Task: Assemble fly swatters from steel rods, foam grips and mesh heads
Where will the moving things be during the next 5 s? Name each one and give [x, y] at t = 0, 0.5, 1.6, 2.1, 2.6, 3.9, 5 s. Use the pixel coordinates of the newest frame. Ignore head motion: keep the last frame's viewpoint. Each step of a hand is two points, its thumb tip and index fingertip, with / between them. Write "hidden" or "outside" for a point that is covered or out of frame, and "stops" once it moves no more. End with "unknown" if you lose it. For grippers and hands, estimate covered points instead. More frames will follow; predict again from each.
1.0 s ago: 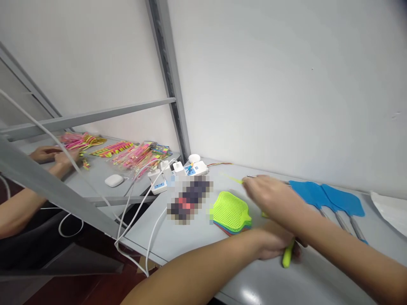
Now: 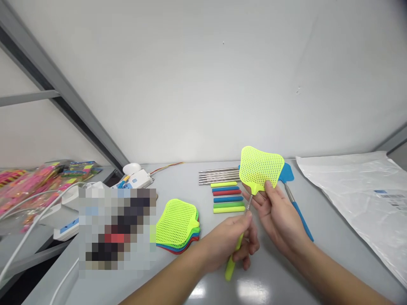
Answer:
lime green mesh swatter head: [261, 168] [260, 168] [254, 169] [252, 168] [251, 167] [272, 163] [280, 162]
steel rod with lime green grip: [238, 242] [239, 243] [235, 244] [236, 241] [231, 242] [245, 241] [250, 227]
left hand: [251, 211]/[256, 238] [249, 211]/[255, 238] [242, 205]/[246, 232] [242, 204]/[243, 229] [241, 203]/[241, 227] [260, 223]/[258, 236] [246, 209]/[265, 232]
right hand: [268, 180]/[261, 174] [265, 182]/[259, 176] [257, 184]/[250, 182] [254, 183]/[244, 181] [248, 188]/[243, 186] [256, 180]/[248, 201] [271, 175]/[258, 192]

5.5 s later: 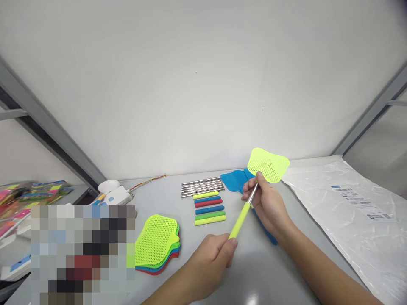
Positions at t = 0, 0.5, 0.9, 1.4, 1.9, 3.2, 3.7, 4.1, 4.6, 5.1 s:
lime green mesh swatter head: [268, 164] [233, 182] [245, 176] [249, 155] [290, 139] [282, 121] [300, 114] [290, 111] [328, 105] [334, 87]
steel rod with lime green grip: [241, 218] [222, 253] [218, 260] [213, 248] [230, 233] [225, 223] [232, 225] [230, 219] [239, 216] [240, 204]
left hand: [236, 238]/[227, 265] [227, 222]/[235, 240] [230, 227]/[230, 247] [221, 217]/[226, 235] [230, 227]/[229, 249] [224, 219]/[223, 243] [228, 227]/[229, 252] [224, 221]/[234, 241] [228, 229]/[222, 252] [220, 222]/[221, 253]
right hand: [261, 172]/[251, 186] [228, 195]/[220, 217] [240, 185]/[234, 200] [225, 199]/[216, 217] [263, 168]/[256, 177] [233, 196]/[227, 214] [251, 183]/[243, 195] [235, 196]/[223, 214] [262, 178]/[255, 192] [232, 205]/[228, 218]

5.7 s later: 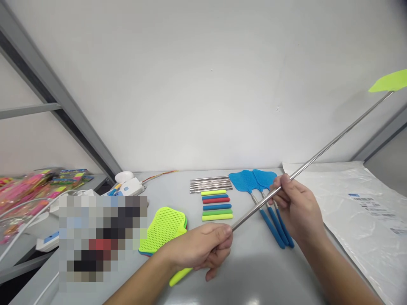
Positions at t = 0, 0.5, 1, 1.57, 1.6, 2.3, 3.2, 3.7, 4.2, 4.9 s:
lime green mesh swatter head: [392, 81] outside hidden hidden hidden hidden hidden hidden hidden hidden
steel rod with lime green grip: [270, 197] [278, 192] [276, 194] [273, 197] [272, 198] [296, 195] [296, 183] [294, 177] [297, 187] [294, 184]
left hand: [231, 226]/[221, 249] [229, 225]/[218, 247] [230, 228]/[219, 247] [229, 228]/[222, 249] [229, 228]/[222, 248] [230, 216]/[223, 235] [234, 219]/[229, 239] [230, 218]/[227, 239] [235, 220]/[231, 243] [231, 219]/[226, 241]
right hand: [285, 175]/[276, 187] [279, 180]/[269, 193] [251, 205]/[243, 217] [252, 201]/[248, 211] [252, 202]/[247, 213] [288, 186]/[280, 203] [289, 178]/[265, 182] [256, 194]/[234, 194] [301, 173]/[271, 173] [250, 201]/[228, 199]

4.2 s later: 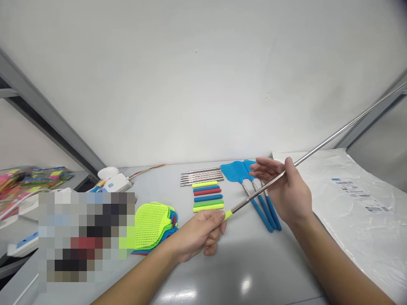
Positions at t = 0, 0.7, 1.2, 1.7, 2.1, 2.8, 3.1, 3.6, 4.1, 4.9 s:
lime green mesh swatter head: hidden hidden [401, 106] [382, 119] [374, 125] [307, 151] [301, 153] [277, 164] [267, 163] [265, 160]
steel rod with lime green grip: [283, 174] [281, 171] [286, 181] [270, 191] [266, 195] [232, 211] [231, 212] [222, 214] [221, 212] [226, 213]
right hand: [287, 160]/[258, 161] [238, 190]/[216, 190] [281, 162]/[258, 165] [242, 189]/[218, 197] [313, 153]/[279, 151] [243, 184]/[219, 189] [270, 164]/[248, 168] [242, 186]/[222, 181] [276, 156]/[268, 148] [262, 165]/[252, 161]

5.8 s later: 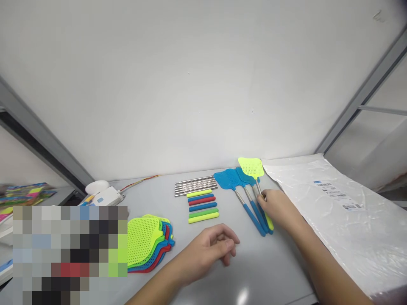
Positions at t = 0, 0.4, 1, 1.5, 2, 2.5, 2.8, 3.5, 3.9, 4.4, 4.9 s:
lime green mesh swatter head: [251, 167] [243, 174] [232, 177] stops
steel rod with lime green grip: [266, 213] [262, 216] [249, 221] stops
lime green foam grip: [203, 218] [203, 218] [203, 218] [203, 218] [210, 220] [222, 240] [225, 237] [209, 236] stops
steel telescopic rod: hidden hidden hidden hidden hidden [189, 184] [184, 183] [207, 195] [204, 196] [206, 200] [200, 206]
left hand: [234, 242]/[238, 245] [235, 245]/[238, 247] [238, 263]/[236, 272] [159, 223]/[160, 222] [203, 218]/[200, 214] [218, 246]/[215, 249] [220, 242]/[215, 249] [213, 231]/[208, 243] [214, 232]/[211, 243] stops
right hand: [260, 194]/[263, 204] [255, 197]/[257, 203] [218, 214]/[218, 218] [210, 221]/[211, 221] [209, 220]/[207, 223] [191, 179]/[193, 182] [186, 181]/[189, 183] [201, 179]/[204, 198] [197, 177]/[202, 205] [198, 185]/[204, 211] [190, 194]/[195, 221]

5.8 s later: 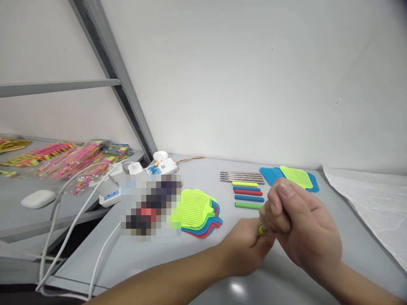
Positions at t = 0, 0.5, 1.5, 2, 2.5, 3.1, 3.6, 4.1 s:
lime green foam grip: [261, 230] [269, 226] [284, 218] [287, 229] [283, 225] [281, 225] [251, 265] [255, 254]
steel telescopic rod: [267, 227] [284, 213] [308, 193] [304, 201] [304, 202] [295, 203] [273, 218] [257, 228]
left hand: [276, 233]/[269, 246] [276, 244]/[281, 260] [276, 239]/[263, 250] [287, 257]/[275, 267] [278, 244]/[269, 259] [280, 240]/[275, 259] [267, 220]/[262, 230] [266, 226]/[266, 233]
right hand: [280, 185]/[277, 217] [285, 203]/[282, 238] [324, 150]/[328, 162] [313, 154]/[316, 167] [318, 153]/[314, 168] [303, 157]/[303, 170] [212, 197]/[212, 182] [195, 207]/[204, 196]

